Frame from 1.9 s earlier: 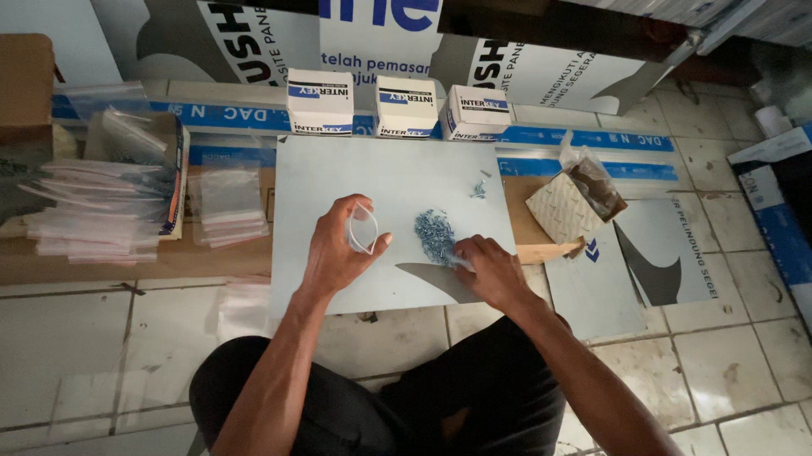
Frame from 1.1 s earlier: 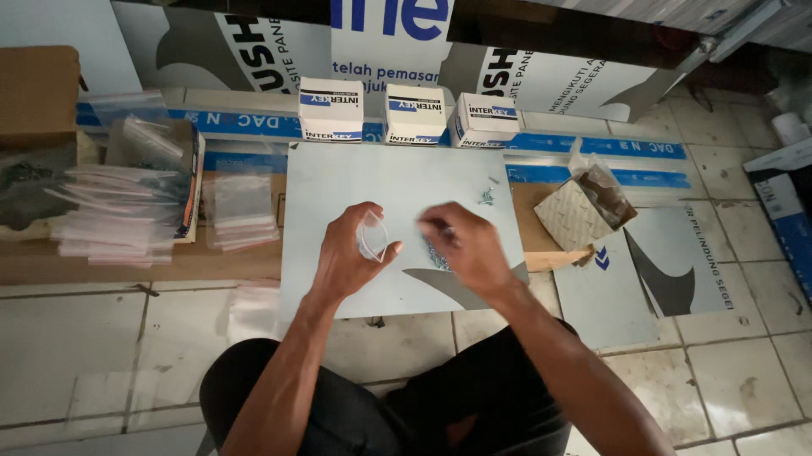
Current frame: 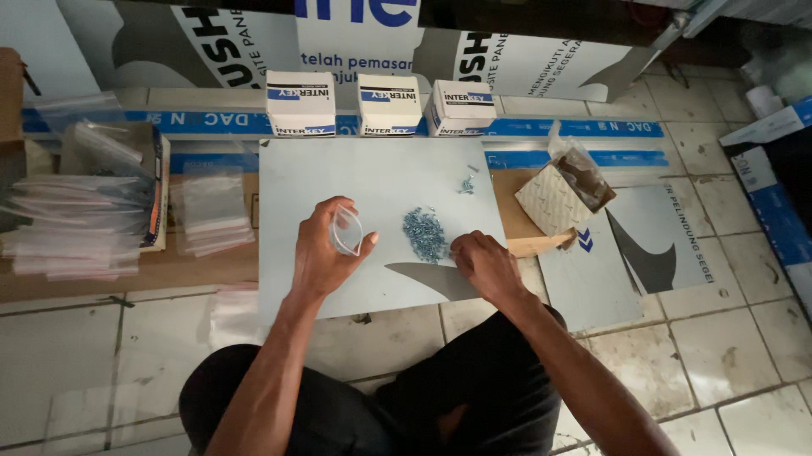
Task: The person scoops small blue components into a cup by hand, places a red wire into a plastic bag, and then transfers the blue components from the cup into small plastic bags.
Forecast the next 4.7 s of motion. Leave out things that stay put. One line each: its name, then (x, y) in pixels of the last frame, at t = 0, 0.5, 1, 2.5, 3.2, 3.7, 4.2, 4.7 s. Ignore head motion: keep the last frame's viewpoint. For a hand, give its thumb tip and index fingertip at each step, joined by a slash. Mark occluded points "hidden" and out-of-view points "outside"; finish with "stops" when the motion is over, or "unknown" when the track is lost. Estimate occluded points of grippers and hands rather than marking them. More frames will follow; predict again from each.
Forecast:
small clear zip bag: (346, 232) (352, 222) (356, 218) (363, 224) stops
left hand: (376, 235)/(349, 203) (376, 230)/(358, 196) (376, 229)/(366, 190) (381, 233)/(370, 193) stops
right hand: (458, 257)/(455, 251) (419, 220)/(424, 213) (423, 197)/(426, 195) (442, 239)/(438, 231) (374, 213)/(363, 197) (436, 244)/(427, 232) (438, 225)/(436, 220) (376, 205)/(370, 199)

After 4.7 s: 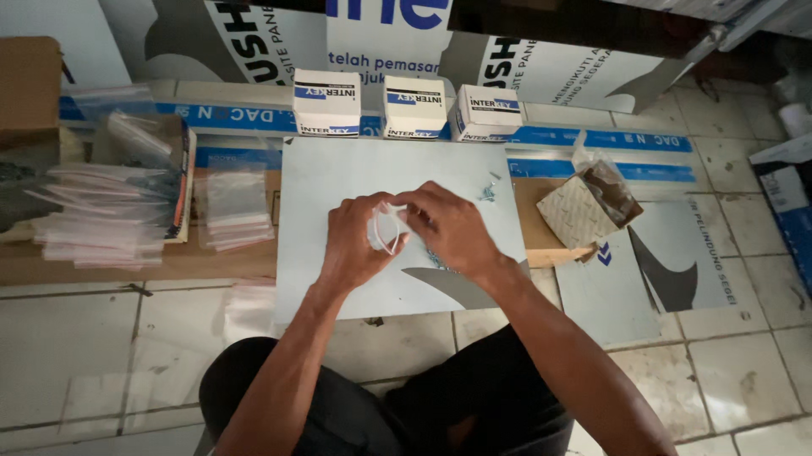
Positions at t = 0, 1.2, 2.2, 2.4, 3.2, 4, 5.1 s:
right hand: (402, 209)/(396, 203) (400, 213)/(397, 209) (443, 232)/(440, 230) (448, 230)/(444, 227) (436, 208)/(431, 203) (436, 207)/(431, 207) (432, 237)/(426, 235)

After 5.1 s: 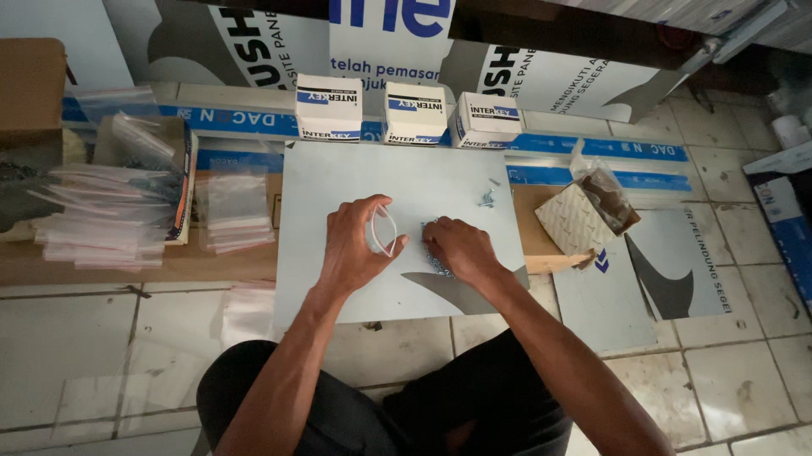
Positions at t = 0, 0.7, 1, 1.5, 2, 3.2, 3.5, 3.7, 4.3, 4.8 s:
left hand: (405, 243)/(389, 201) (400, 244)/(388, 200) (402, 243)/(388, 201) (402, 242)/(386, 200) (404, 243)/(388, 200) (406, 244)/(391, 201) (406, 243)/(391, 202) (406, 240)/(391, 200) (402, 243)/(385, 201) (393, 252)/(369, 190)
right hand: (432, 242)/(427, 239) (426, 199)/(430, 195) (429, 217)/(427, 219) (421, 202)/(423, 195) (454, 200)/(451, 200) (454, 207)/(452, 203) (471, 240)/(468, 229) (468, 240)/(467, 237) (380, 229)/(387, 212) (393, 225)/(394, 221)

